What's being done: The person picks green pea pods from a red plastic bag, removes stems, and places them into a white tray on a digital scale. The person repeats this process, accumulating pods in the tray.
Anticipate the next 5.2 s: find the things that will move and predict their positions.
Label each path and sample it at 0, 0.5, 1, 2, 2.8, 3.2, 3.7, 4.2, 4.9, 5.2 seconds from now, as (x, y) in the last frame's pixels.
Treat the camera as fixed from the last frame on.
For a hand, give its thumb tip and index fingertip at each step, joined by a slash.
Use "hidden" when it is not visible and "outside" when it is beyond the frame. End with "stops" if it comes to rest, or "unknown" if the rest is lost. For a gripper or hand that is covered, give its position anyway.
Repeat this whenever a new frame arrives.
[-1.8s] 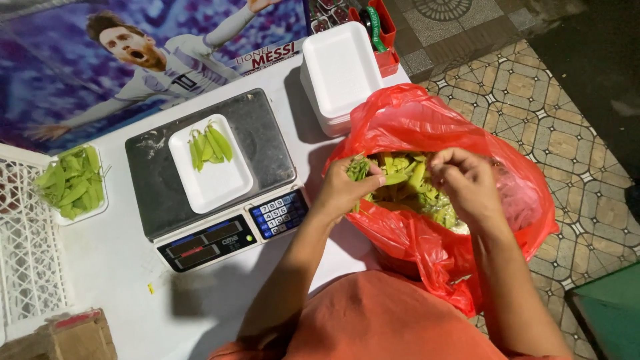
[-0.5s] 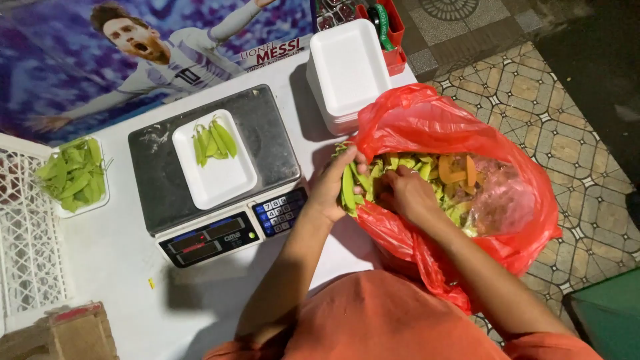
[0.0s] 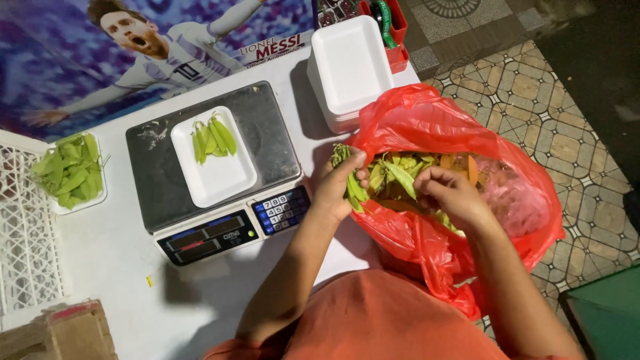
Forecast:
bunch of green pea pods: (351, 178) (364, 182) (345, 181) (379, 187) (378, 189) (382, 188) (381, 187) (391, 193) (370, 200) (330, 206)
green pea pod: (401, 178) (373, 186) hidden hidden hidden hidden hidden hidden hidden hidden
green pea pod: hidden hidden hidden (402, 174) (387, 187) (393, 183) (389, 180) hidden hidden hidden
green pea pod: hidden hidden hidden hidden hidden hidden (431, 184) (407, 189) (386, 186) (343, 188)
left hand: (364, 156)/(359, 155) (377, 160)/(377, 159) (350, 152)/(348, 152) (392, 162)/(390, 157) (387, 161)/(391, 156) (366, 149)/(398, 151) (373, 153)/(395, 152) (409, 179)/(405, 170) (386, 178)/(382, 177) (338, 186)/(336, 181)
right hand: (420, 186)/(419, 189) (413, 171)/(411, 166) (384, 187)/(379, 176) (422, 187)/(420, 175) (431, 170)/(431, 165) (419, 196)/(417, 176) (431, 181)/(437, 167) (417, 176)/(421, 170) (388, 194)/(385, 179) (351, 202)/(345, 193)

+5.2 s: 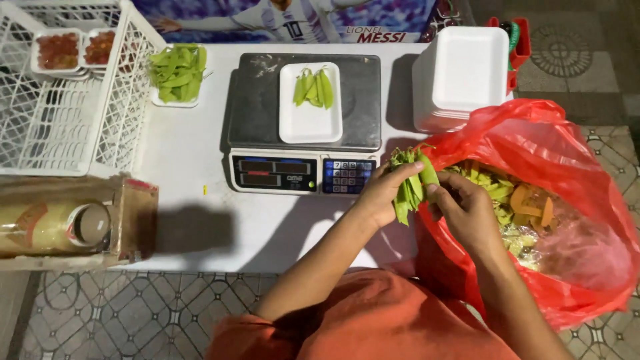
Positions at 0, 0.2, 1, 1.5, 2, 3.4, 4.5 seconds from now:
bunch of green pea pods: (408, 184) (375, 184) (268, 173) (265, 155) (270, 142) (266, 126) (279, 133)
green pea pod: (428, 172) (403, 164) hidden hidden hidden hidden hidden
green pea pod: hidden hidden (279, 165) (276, 146) (283, 120) hidden hidden
left hand: (428, 167)/(423, 164) (386, 170)/(387, 161) (269, 166)/(278, 145) (267, 142)/(277, 128) (279, 128)/(277, 121) (278, 117)/(274, 116) (286, 123)/(287, 112)
right hand: (431, 187)/(426, 178) (408, 175)/(406, 170) (305, 92)/(305, 89) (302, 90)/(303, 89) (285, 122)/(289, 120) (295, 97)/(299, 103) (326, 85)/(328, 86)

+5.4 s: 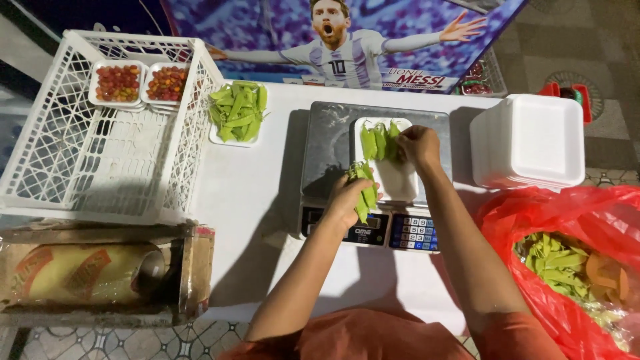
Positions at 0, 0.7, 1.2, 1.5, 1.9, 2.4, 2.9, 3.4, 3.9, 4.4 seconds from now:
bunch of green pea pods: (364, 189) (371, 190) (378, 199) (373, 198) (372, 198) (375, 199) (376, 200) (372, 194) (368, 196) (362, 194)
green pea pod: hidden (387, 174) (393, 177) (408, 160) (401, 163) (404, 166) (404, 166) (404, 166) (404, 166) hidden
green pea pod: hidden hidden hidden hidden hidden hidden hidden (380, 181) (393, 177) (385, 166)
left hand: (376, 181)/(370, 175) (378, 178)/(371, 173) (379, 187)/(371, 184) (374, 187)/(364, 185) (381, 184)/(369, 184) (383, 184)/(375, 181) (386, 198)/(385, 178) (379, 189)/(369, 176) (387, 187)/(377, 176) (379, 184)/(370, 174)
right hand: (397, 139)/(398, 137) (388, 186)/(387, 187) (398, 191)/(397, 190) (412, 175)/(415, 173) (406, 173)/(408, 170) (392, 188)/(392, 190) (408, 176)/(407, 172) (392, 196)/(392, 196) (400, 187)/(402, 188) (389, 180)/(394, 176)

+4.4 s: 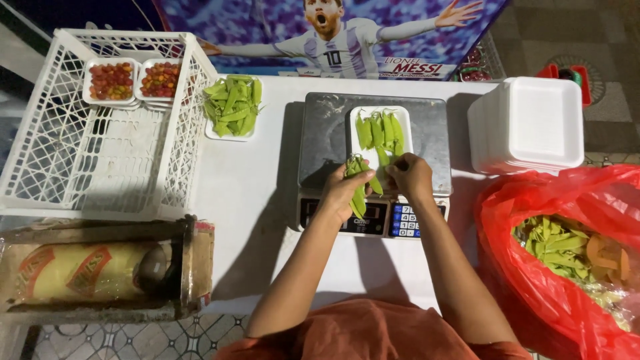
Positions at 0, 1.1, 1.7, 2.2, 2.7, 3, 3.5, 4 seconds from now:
bunch of green pea pods: (359, 184) (360, 183) (359, 182) (354, 186) (350, 186) (352, 186) (356, 183) (343, 193)
green pea pod: hidden hidden hidden hidden hidden (362, 191) (368, 190) (380, 172)
left hand: (375, 173)/(366, 164) (368, 177)/(364, 165) (363, 175)/(354, 164) (360, 166)/(359, 158) (357, 166)/(355, 157) (357, 175)/(354, 155) (363, 181)/(359, 156) (354, 163)/(351, 164)
right hand: (387, 170)/(391, 166) (406, 165)/(406, 165) (392, 172)/(392, 173) (382, 181)/(385, 183) (378, 174)/(380, 171) (384, 168)/(384, 171) (374, 187)/(373, 182) (385, 175)/(385, 174)

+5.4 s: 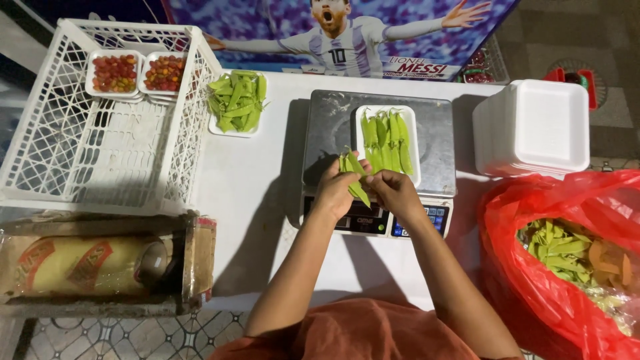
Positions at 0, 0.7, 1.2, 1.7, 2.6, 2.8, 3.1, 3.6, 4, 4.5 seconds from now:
bunch of green pea pods: (354, 178) (350, 179) (351, 179) (353, 179) (340, 169) (341, 169) (340, 171) (366, 179) (368, 181) (363, 181)
green pea pod: hidden hidden hidden hidden hidden hidden hidden (372, 170) (375, 170) (417, 130)
left hand: (359, 177)/(355, 151) (354, 170)/(351, 154) (353, 171)/(352, 154) (356, 169)/(355, 152) (345, 168)/(342, 146) (346, 168)/(344, 147) (346, 169)/(343, 147) (376, 176)/(376, 155) (379, 178)/(380, 158) (372, 178)/(374, 160)
right hand: (369, 178)/(367, 188) (387, 177)/(388, 180) (387, 182)/(386, 182) (381, 174)/(381, 174) (391, 184)/(394, 178) (394, 172)/(400, 171) (392, 165)/(398, 160) (376, 188)/(376, 185) (379, 185)/(378, 184) (419, 141)/(422, 139)

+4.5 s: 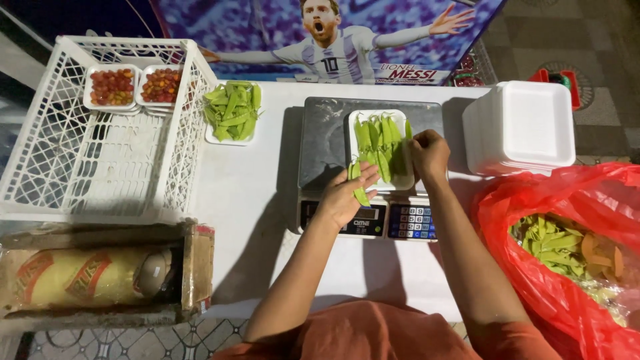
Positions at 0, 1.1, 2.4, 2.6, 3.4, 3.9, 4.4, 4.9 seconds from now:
bunch of green pea pods: (357, 183) (350, 178) (361, 176) (371, 183) hidden hidden hidden hidden
red plastic bag: (560, 251) (560, 251) (560, 251) (560, 251) (560, 251) (560, 251) (555, 256) (529, 264)
left hand: (365, 179)/(367, 162) (359, 177)/(360, 159) (368, 169)/(367, 177) (375, 176)/(370, 171) (384, 161)/(383, 160) (408, 173)/(403, 168) (538, 243)/(549, 237) (517, 276)/(511, 277)
right hand: (411, 143)/(413, 141) (409, 136)/(404, 131) (406, 175)/(407, 169) (404, 174)/(405, 168) (420, 188)/(418, 185) (448, 203)/(447, 199) (585, 268)/(582, 259) (570, 316)/(559, 307)

